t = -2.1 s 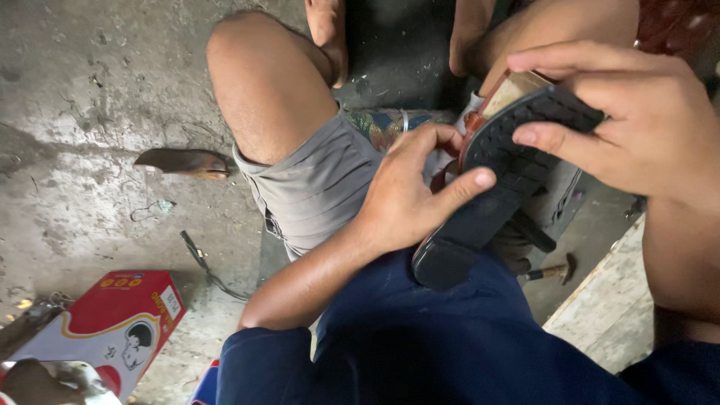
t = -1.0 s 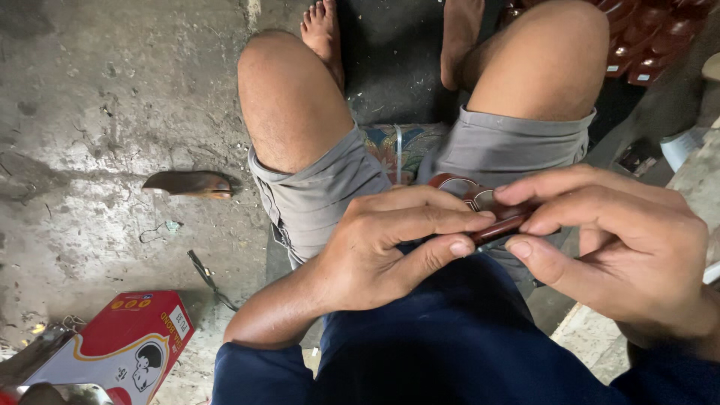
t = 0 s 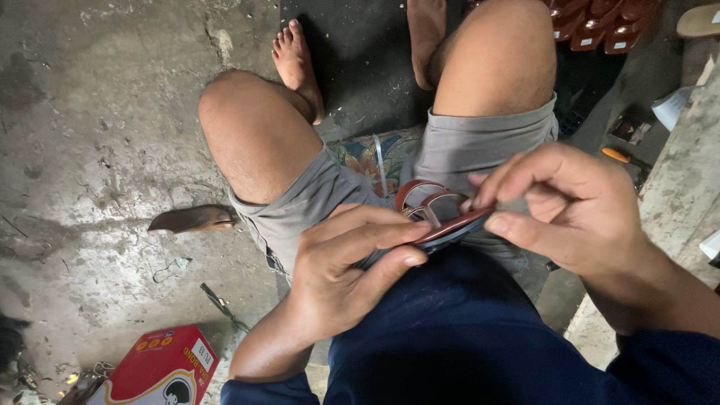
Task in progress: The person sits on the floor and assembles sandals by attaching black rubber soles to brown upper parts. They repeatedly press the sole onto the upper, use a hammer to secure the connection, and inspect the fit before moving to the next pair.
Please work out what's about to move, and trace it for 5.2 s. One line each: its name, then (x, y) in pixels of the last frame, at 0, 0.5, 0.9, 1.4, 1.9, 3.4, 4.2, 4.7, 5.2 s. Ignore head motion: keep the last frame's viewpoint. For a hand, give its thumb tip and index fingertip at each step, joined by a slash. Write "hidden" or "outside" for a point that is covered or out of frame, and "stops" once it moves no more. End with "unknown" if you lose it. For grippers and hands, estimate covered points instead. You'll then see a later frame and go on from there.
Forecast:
brown sandal with black sole: (444, 219) (457, 193) (403, 186) (381, 171) (454, 152) (459, 152) (578, 221) (498, 224) (439, 205)
left hand: (426, 260)/(422, 228) (446, 229)/(437, 195) (363, 199)/(356, 185) (318, 153)/(306, 128) (442, 187)/(434, 148) (447, 163)/(445, 148) (541, 294)/(535, 241) (453, 276)/(430, 223) (447, 237)/(409, 204)
right hand: (496, 222)/(499, 194) (485, 177)/(480, 158) (451, 190)/(449, 158) (452, 202)/(451, 157) (470, 172)/(488, 133) (509, 168)/(505, 134) (572, 328)/(576, 256) (530, 288)/(510, 213) (439, 219)/(445, 188)

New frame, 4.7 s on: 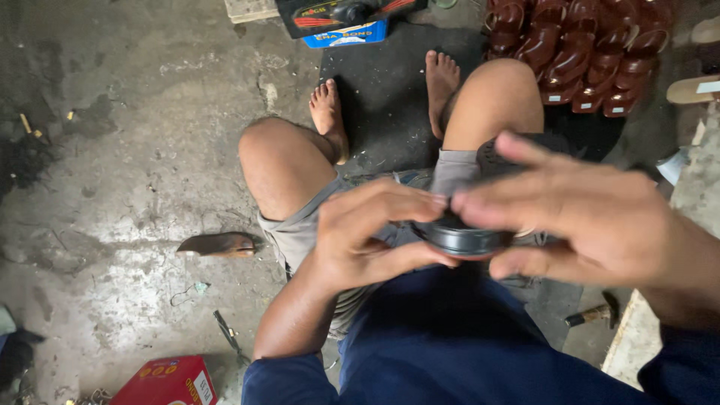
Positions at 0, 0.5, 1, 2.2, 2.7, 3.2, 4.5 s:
brown sandal with black sole: (478, 214) (434, 202) (433, 201) (420, 213) (417, 186) (403, 140) (406, 190)
left hand: (444, 261)/(425, 212) (440, 229)/(409, 197) (428, 240)/(415, 216) (406, 247)/(394, 213) (399, 185)/(408, 147) (402, 201)/(383, 143) (372, 159)/(383, 146)
right hand: (505, 268)/(486, 202) (435, 217)/(439, 190) (433, 234)/(444, 203) (430, 240)/(429, 195) (435, 170)/(438, 150) (444, 202)/(427, 173) (442, 218)/(450, 212)

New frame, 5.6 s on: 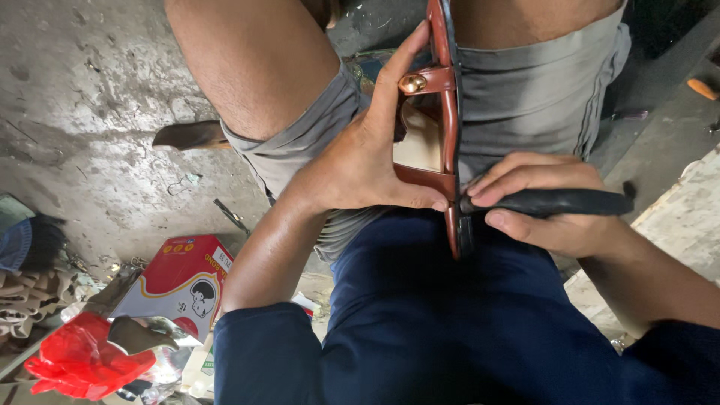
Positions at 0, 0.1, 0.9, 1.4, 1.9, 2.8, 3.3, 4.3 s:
brown sandal with black sole: (439, 129) (435, 130) (431, 151) (420, 180) (429, 199) (446, 209) (432, 177) (430, 182)
black-handled hammer pliers: (551, 202) (547, 201) (547, 196) (568, 209) (600, 201) (641, 200) (640, 197) (584, 212)
left hand: (446, 206)/(407, 37) (445, 210)/(404, 40) (442, 216)/(400, 74) (439, 202)/(392, 59) (444, 217)/(413, 90) (460, 226)/(452, 113) (448, 188)/(456, 128) (453, 232)/(466, 134)
right hand: (495, 221)/(486, 203) (485, 218)/(477, 199) (477, 220)/(468, 207) (482, 206)/(482, 193) (503, 219)/(501, 194) (532, 232)/(522, 212) (522, 199)/(523, 178) (499, 225)/(495, 210)

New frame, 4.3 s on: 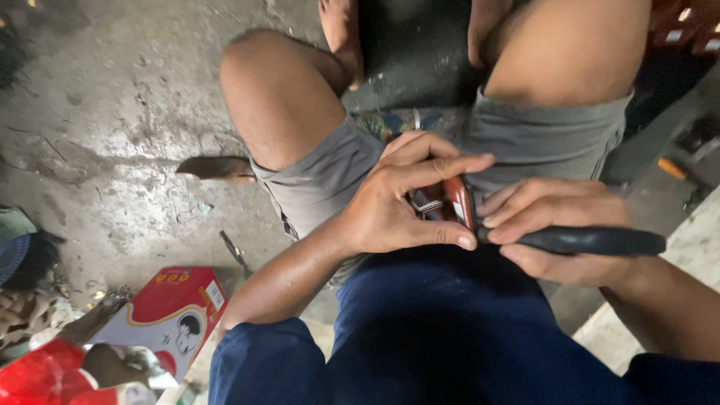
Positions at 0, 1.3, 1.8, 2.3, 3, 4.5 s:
brown sandal with black sole: (450, 202) (436, 222) (441, 216) (437, 173) (460, 175) (485, 186)
black-handled hammer pliers: (579, 240) (552, 251) (535, 226) (522, 281) (554, 243) (600, 222)
left hand: (466, 249)/(483, 164) (456, 271)/(471, 201) (467, 266)/(462, 178) (449, 204)/(412, 107) (463, 239)/(479, 165) (471, 209)/(478, 104)
right hand: (506, 248)/(504, 234) (491, 272)/(484, 258) (479, 246)/(468, 213) (467, 254)/(489, 229) (502, 246)/(499, 230) (539, 237)/(528, 205)

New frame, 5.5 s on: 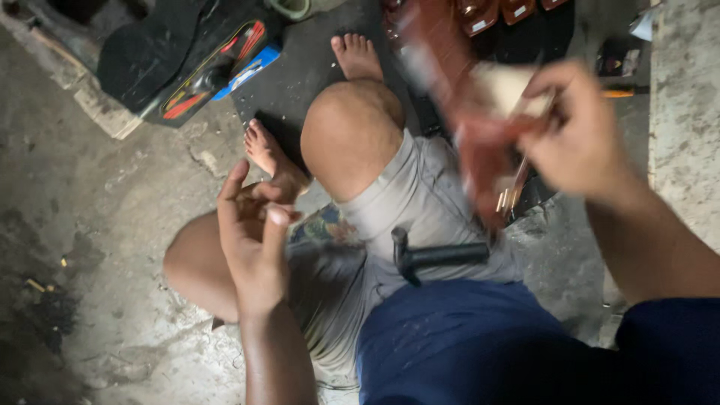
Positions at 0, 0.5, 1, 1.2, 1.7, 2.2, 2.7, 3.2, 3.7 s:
brown sandal with black sole: (478, 113) (515, 12) outside outside hidden hidden hidden hidden hidden
black rubber sole: (152, 51) (152, 51) (152, 51) (152, 51) (152, 51) (161, 53) (83, 30) (118, 50) (59, 7)
left hand: (281, 212)/(246, 168) (281, 178)/(266, 160) (278, 166)/(257, 148) (234, 158)/(192, 123) (166, 82)/(101, 30) (176, 112)/(76, 56) (46, 99)/(18, 93) (47, 142)/(20, 110) (14, 73)/(20, 70)
right hand: (502, 126)/(527, 95) outside outside outside (202, 45)/outside (219, 36)/outside outside outside/(213, 7) (176, 9)/outside

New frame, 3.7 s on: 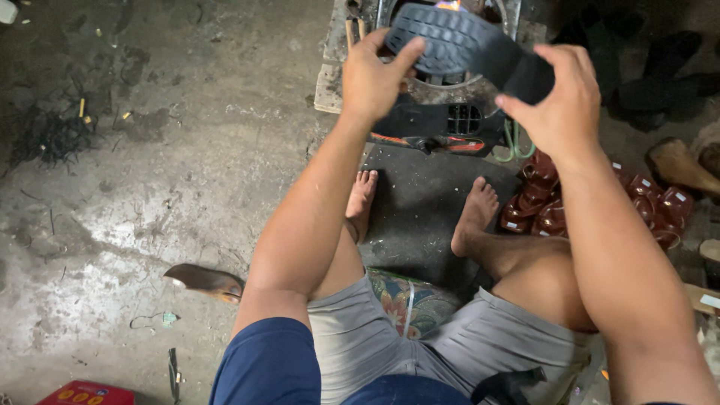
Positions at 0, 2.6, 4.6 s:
black rubber sole: (470, 51) (576, 297) (536, 326)
brown sandal upper with tan underside and white strip: (705, 299) (706, 221) hidden
left hand: (419, 44)/(405, 43) (544, 265)/(536, 224) (494, 134)/(425, 82)
right hand: (503, 103)/(542, 55) outside unknown

